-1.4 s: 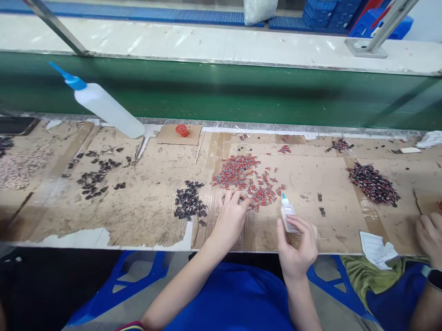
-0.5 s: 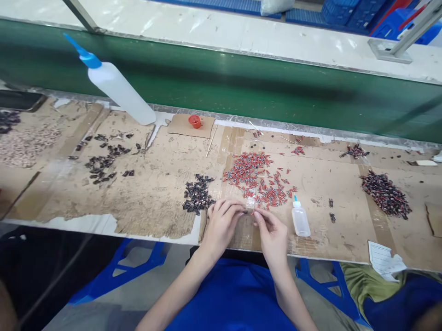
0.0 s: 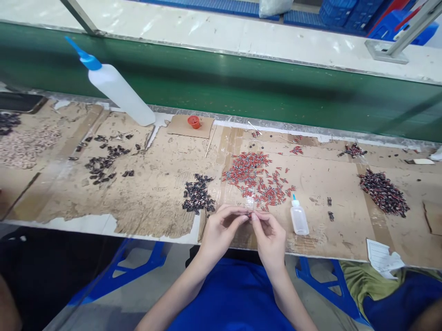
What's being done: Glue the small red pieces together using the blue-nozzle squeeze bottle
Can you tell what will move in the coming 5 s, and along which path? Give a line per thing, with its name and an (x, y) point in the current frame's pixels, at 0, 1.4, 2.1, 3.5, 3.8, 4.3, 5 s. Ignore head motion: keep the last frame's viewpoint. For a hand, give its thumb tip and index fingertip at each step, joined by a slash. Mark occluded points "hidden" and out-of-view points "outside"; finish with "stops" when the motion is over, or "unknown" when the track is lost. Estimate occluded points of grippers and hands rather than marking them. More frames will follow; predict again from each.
small clear glue bottle with blue nozzle: (299, 218) (299, 218) (299, 218) (266, 212) (265, 211) (264, 212) (308, 214)
small black and red piece: (250, 215) (263, 220) (315, 200) stops
left hand: (246, 215)/(248, 213) (257, 222)/(253, 210) (218, 199)/(222, 204) (232, 210)/(237, 202) (232, 210)/(236, 207) (233, 210)/(237, 209) (235, 209)/(240, 207)
right hand: (253, 216)/(249, 218) (271, 225)/(269, 223) (296, 214)/(302, 211) (257, 209)/(256, 211) (258, 208)/(257, 211) (257, 209)/(256, 212) (301, 212)/(313, 213)

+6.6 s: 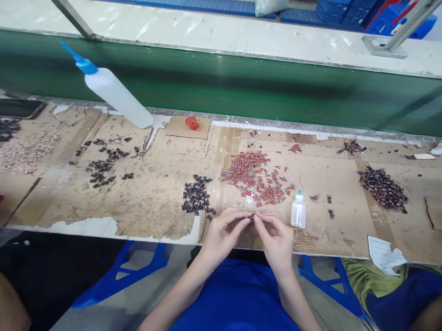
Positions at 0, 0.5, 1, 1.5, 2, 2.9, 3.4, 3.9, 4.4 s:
small clear glue bottle with blue nozzle: (298, 212) (298, 212) (298, 212) (298, 212) (307, 215) (276, 213) (273, 212) (274, 212) (296, 216)
small black and red piece: (252, 217) (252, 217) (268, 219) (297, 213) (327, 207) stops
left hand: (248, 219)/(254, 217) (249, 220)/(253, 218) (266, 228)/(270, 214) (211, 209)/(216, 209) (241, 208)/(243, 212) stops
right hand: (254, 218)/(251, 217) (255, 220)/(250, 221) (276, 222)/(273, 218) (300, 208)/(307, 206) (298, 216)/(306, 209) (270, 209)/(266, 211) (268, 207)/(264, 210) (269, 207)/(264, 208) (292, 212)/(289, 214)

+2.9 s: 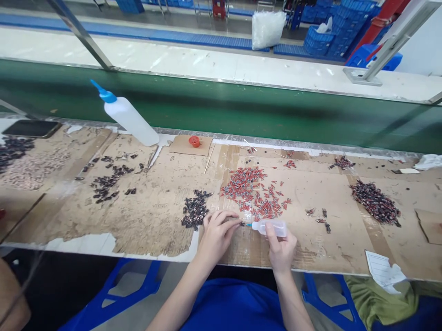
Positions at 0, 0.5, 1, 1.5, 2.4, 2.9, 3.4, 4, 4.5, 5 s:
small clear glue bottle with blue nozzle: (271, 227) (268, 225) (270, 226) (291, 230) (295, 234) stops
small black and red piece: (242, 224) (243, 224) (243, 224) (242, 224) (248, 222) (251, 222) (247, 225) (251, 230) (248, 233) (248, 239)
left hand: (236, 223)/(242, 224) (237, 222)/(242, 225) (237, 223)/(241, 225) (235, 224)/(240, 226) (255, 218)/(258, 221) (244, 221)/(246, 217) (240, 225)/(244, 222) (245, 229)/(246, 231) (244, 235)/(247, 232) (244, 244)/(247, 241)
right hand: (267, 223)/(263, 225) (264, 221)/(261, 224) (266, 221)/(261, 223) (288, 226)/(285, 228) (276, 228)/(271, 227) (258, 222)/(254, 221) (255, 226)/(253, 225) (253, 230)/(250, 232) (252, 234)/(249, 235) (251, 242)/(247, 242)

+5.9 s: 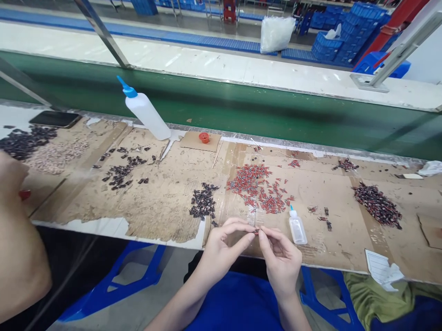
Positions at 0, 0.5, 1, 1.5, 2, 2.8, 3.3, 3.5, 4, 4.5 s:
small clear glue bottle with blue nozzle: (297, 229) (297, 229) (297, 229) (298, 227) (289, 226) (275, 223) (271, 221) (273, 221) (271, 221) (300, 226)
small black and red piece: (256, 232) (254, 232) (308, 219) (312, 218) stops
left hand: (253, 236)/(256, 233) (251, 236)/(253, 235) (235, 225)/(241, 216) (208, 223)/(226, 223) (235, 230)/(245, 232) (241, 226)/(246, 218) stops
right hand: (260, 234)/(257, 230) (257, 237)/(252, 235) (306, 224)/(305, 221) (289, 225)/(296, 220) unknown

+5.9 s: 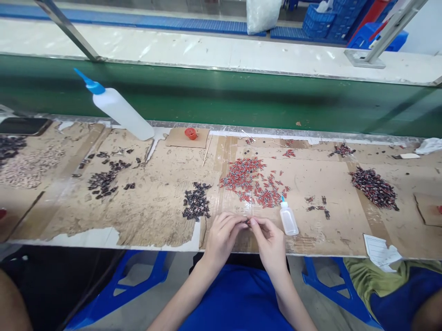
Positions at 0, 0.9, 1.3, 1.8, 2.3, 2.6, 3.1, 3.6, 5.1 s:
small clear glue bottle with blue nozzle: (289, 220) (289, 220) (289, 220) (289, 220) (289, 220) (289, 220) (289, 220) (283, 226) (269, 214)
small black and red piece: (249, 222) (252, 224) (254, 225) (256, 230) (255, 229) (267, 224) (287, 218) (308, 213) (308, 213)
left hand: (244, 223)/(248, 222) (251, 227)/(253, 224) (253, 230)/(256, 227) (254, 237)/(258, 235) (252, 232)/(255, 234) (258, 231)/(259, 219) (203, 211)/(211, 215) (240, 217)/(245, 218) (241, 216)/(240, 216)
right hand: (252, 222)/(247, 221) (255, 224)/(252, 220) (258, 228)/(254, 224) (261, 233)/(258, 229) (259, 232)/(256, 227) (272, 224)/(270, 221) (294, 217)/(301, 210) (276, 227)/(278, 218) (264, 212)/(262, 214)

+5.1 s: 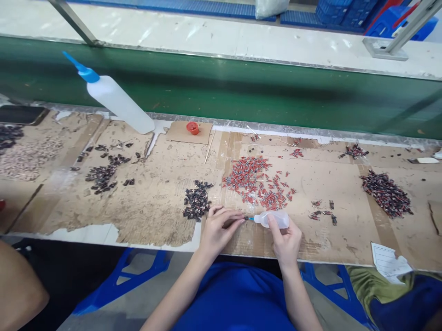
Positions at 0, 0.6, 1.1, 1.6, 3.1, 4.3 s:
small clear glue bottle with blue nozzle: (274, 220) (312, 226) (302, 228) (302, 228) (302, 228) (295, 226)
small black and red piece: (247, 218) (246, 217) (245, 218) (244, 218) (260, 228) hidden
left hand: (243, 219)/(242, 218) (244, 216)/(243, 214) (241, 200)/(244, 203) (242, 219)/(246, 213) (258, 233)/(259, 231) (242, 214)/(246, 208)
right hand: (268, 216)/(266, 217) (301, 225)/(314, 227) (274, 225)/(275, 221) (260, 218)/(254, 213) (263, 231)/(260, 227) (300, 226)/(297, 213)

